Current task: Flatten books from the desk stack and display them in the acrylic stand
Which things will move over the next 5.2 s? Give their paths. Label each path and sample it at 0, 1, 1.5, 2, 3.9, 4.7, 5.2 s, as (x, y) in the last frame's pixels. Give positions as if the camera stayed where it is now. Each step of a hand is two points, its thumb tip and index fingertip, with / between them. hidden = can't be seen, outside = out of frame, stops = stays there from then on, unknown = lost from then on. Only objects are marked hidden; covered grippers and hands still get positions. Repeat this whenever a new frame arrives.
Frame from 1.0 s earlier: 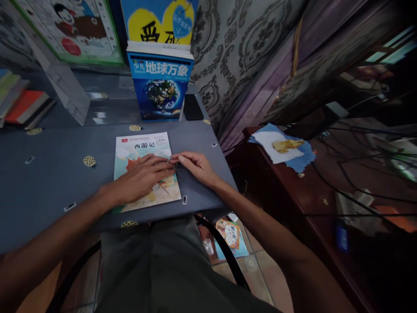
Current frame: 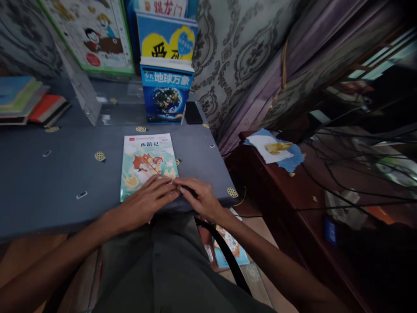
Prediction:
white illustrated Journey to the West book: (149, 165) (149, 165) (153, 169) (148, 163) (137, 146) (139, 136) (139, 135)
left hand: (156, 200)/(180, 194) (123, 188)/(130, 184) (133, 164)/(133, 154) (138, 145)/(136, 144) (127, 147)/(126, 146) (117, 143)/(123, 136) (115, 141)/(124, 140)
right hand: (181, 190)/(170, 181) (165, 181)/(161, 170) (158, 164)/(153, 151) (165, 153)/(164, 140) (159, 154)/(156, 151) (167, 132)/(153, 128) (166, 131)/(163, 135)

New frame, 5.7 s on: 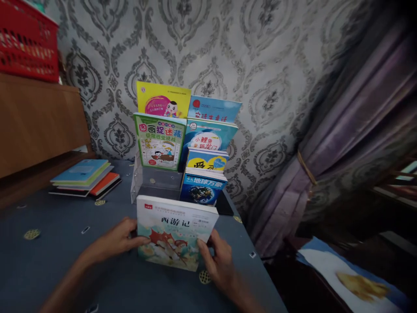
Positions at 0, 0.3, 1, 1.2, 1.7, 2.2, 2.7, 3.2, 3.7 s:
white illustrated Journey to the West book: (173, 234) (166, 227) (158, 200) (157, 174) (152, 176) (150, 190) (143, 203) (145, 207) (150, 167)
left hand: (149, 238)/(150, 237) (142, 231)/(141, 231) (135, 207)/(138, 208) (134, 180)/(133, 182) (131, 180)/(133, 178) (133, 190)/(134, 187) (127, 195)/(132, 185) (128, 198)/(132, 185) (132, 164)/(134, 159)
right hand: (200, 239)/(197, 240) (190, 233)/(189, 236) (179, 205)/(176, 202) (177, 181)/(176, 179) (174, 186)/(172, 183) (172, 200)/(171, 204) (174, 211)/(165, 206) (181, 218)/(164, 208) (174, 182)/(170, 181)

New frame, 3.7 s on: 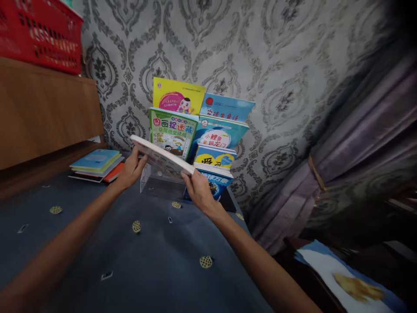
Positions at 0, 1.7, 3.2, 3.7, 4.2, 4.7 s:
white illustrated Journey to the West book: (162, 159) (167, 132) (169, 133) (172, 136) stops
right hand: (183, 175)/(180, 173) (187, 145)/(184, 145) (190, 130)/(189, 131) (195, 125)/(194, 109) (196, 130)/(197, 108) (191, 136)/(188, 116)

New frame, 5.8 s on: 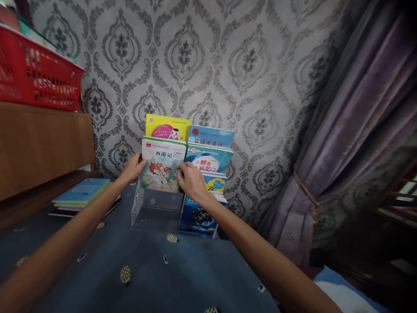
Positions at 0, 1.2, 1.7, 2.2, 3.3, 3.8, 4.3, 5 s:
white illustrated Journey to the West book: (162, 165) (165, 166) (171, 166) (167, 166) (160, 166) stops
thin light blue book: (82, 190) (82, 190) (82, 190) (82, 190) (82, 190) (76, 194) (76, 215) (74, 275)
left hand: (146, 161)/(146, 158) (144, 169)/(146, 156) (143, 173)/(146, 160) (143, 172)/(146, 161) (120, 185)/(122, 172) (88, 203)/(85, 197) unknown
right hand: (178, 170)/(176, 169) (177, 179)/(172, 176) (158, 222)/(153, 222) (154, 160)/(152, 146) (148, 177)/(141, 160) (140, 278)/(130, 266) (142, 280)/(137, 268) (141, 279)/(137, 268)

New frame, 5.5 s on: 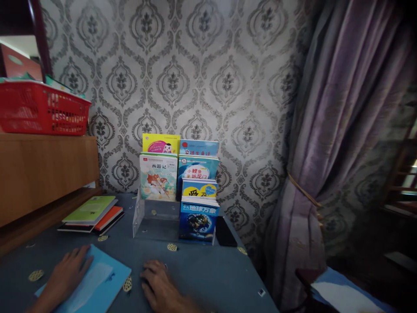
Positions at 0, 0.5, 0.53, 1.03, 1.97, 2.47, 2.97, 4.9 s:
thin light blue book: (88, 283) (97, 277) (97, 277) (97, 277) (97, 277) (97, 277) (97, 277) (87, 299)
left hand: (87, 258)/(88, 250) (160, 143)/(161, 139) (162, 141)/(163, 137) (171, 135)/(169, 138) (156, 133)/(154, 128) unknown
right hand: (140, 288)/(136, 277) (150, 274)/(144, 261) (154, 264)/(146, 253) (188, 141)/(185, 135) (181, 141)/(176, 141) (179, 141)/(177, 142) (179, 140)/(176, 139) outside/(114, 306)

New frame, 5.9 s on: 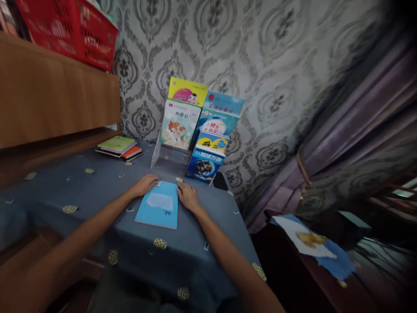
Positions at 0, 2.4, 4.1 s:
thin light blue book: (158, 203) (166, 184) (166, 184)
left hand: (156, 183)/(159, 183) (165, 189)/(172, 187) (139, 229)/(151, 213)
right hand: (177, 190)/(176, 184) (148, 217)/(145, 208) (160, 237)/(156, 228)

